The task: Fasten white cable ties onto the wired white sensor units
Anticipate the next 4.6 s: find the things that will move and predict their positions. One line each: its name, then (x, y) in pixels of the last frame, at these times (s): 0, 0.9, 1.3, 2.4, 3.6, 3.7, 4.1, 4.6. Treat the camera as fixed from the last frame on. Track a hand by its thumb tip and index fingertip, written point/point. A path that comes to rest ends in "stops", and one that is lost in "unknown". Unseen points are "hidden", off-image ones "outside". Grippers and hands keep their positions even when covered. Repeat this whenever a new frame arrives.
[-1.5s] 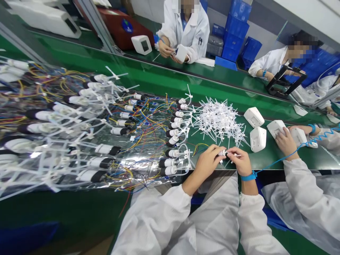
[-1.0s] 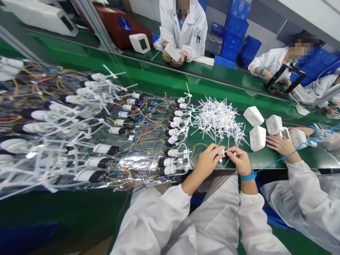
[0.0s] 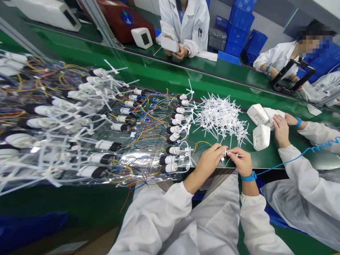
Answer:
wired white sensor unit with black end: (224, 152) (223, 152) (221, 150) (224, 151) (223, 150) (222, 147) (219, 143) (222, 144)
white cable tie: (234, 154) (233, 153) (232, 152) (234, 151) (231, 150) (232, 148) (233, 146) (234, 144)
left hand: (223, 153)/(229, 149) (223, 153)/(228, 148) (223, 153)/(226, 150) (226, 153)/(227, 150) (224, 153)/(227, 149) (224, 149)/(226, 145) (219, 147)/(222, 139) (217, 149)/(223, 143)
right hand: (227, 153)/(226, 153) (227, 152)/(225, 153) (228, 152)/(226, 152) (229, 151)/(227, 151) (228, 149)/(227, 151) (234, 146)/(228, 145) (233, 148)/(237, 144) (235, 148)/(236, 141)

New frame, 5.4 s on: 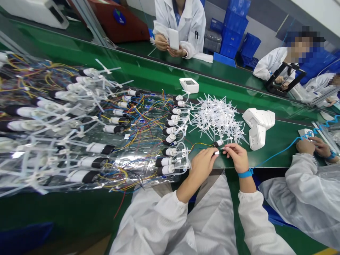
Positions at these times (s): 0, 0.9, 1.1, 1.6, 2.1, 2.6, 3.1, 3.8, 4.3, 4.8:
white cable tie: (225, 149) (222, 152) (223, 152) (222, 153) (221, 153) (221, 154) (221, 155) stops
right hand: (226, 147)/(225, 147) (221, 153)/(222, 152) (222, 153)/(224, 152) (222, 153)/(224, 153) (221, 154)/(222, 151) (221, 155)/(220, 151) (221, 156)/(219, 157) stops

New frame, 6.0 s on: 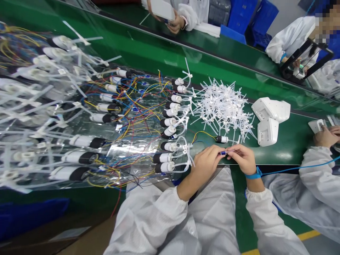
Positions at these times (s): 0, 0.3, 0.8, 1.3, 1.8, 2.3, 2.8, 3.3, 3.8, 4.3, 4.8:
wired white sensor unit with black end: (222, 140) (222, 140) (223, 139) (225, 139) (224, 142) (250, 150) (234, 150) (201, 166) hidden (91, 111) (107, 109)
white cable tie: (229, 152) (230, 152) (231, 151) (234, 143) (234, 143) (264, 148) (240, 146) (218, 176) hidden (64, 100) (82, 101)
left hand: (223, 154)/(224, 153) (225, 156)/(225, 153) (224, 155)/(224, 152) (221, 152)/(225, 138) (226, 149)/(222, 142) (260, 169)/(256, 145) (219, 164)/(218, 135) unknown
right hand: (229, 153)/(228, 152) (229, 152)/(228, 152) (229, 152)/(228, 151) (232, 146)/(231, 141) (235, 147)/(235, 141) (261, 162)/(258, 145) (225, 162)/(225, 141) (189, 172)/(187, 156) unknown

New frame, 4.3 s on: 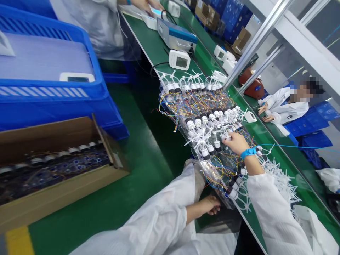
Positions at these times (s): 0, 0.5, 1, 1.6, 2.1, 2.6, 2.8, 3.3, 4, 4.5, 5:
wired white sensor unit with black end: hidden hidden hidden hidden hidden hidden hidden (228, 138) (229, 139) (235, 140) (272, 130)
right hand: (224, 141)/(227, 142) (225, 141)/(228, 145) (220, 142)/(223, 145) (221, 143)/(220, 138) (229, 139)/(226, 138) (221, 136)/(220, 141) (221, 136)/(219, 140) (227, 139)/(222, 136) (226, 143)/(225, 140) (235, 142)/(231, 137) (270, 131)/(273, 127)

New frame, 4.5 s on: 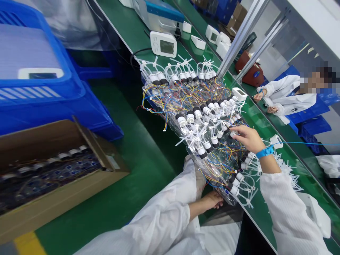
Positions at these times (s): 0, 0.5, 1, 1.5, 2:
wired white sensor unit with black end: (233, 134) (273, 121) (317, 110) outside outside
left hand: (226, 198)/(223, 202) (224, 199)/(222, 201) (223, 198)/(219, 201) (222, 197)/(218, 199) (221, 210)/(218, 209)
right hand: (233, 136)/(229, 131) (271, 122)/(275, 117) (318, 110)/(326, 108) outside outside

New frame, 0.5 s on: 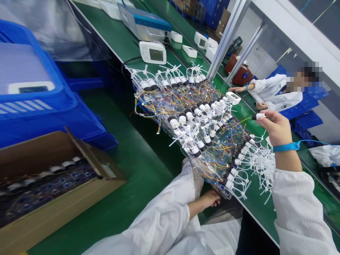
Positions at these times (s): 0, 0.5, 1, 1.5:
wired white sensor unit with black end: (259, 116) (293, 103) outside outside
left hand: (223, 196)/(220, 199) (221, 196)/(218, 199) (220, 195)/(217, 198) (220, 207)/(217, 207)
right hand: (257, 118)/(261, 113) (294, 103)/(300, 101) outside outside

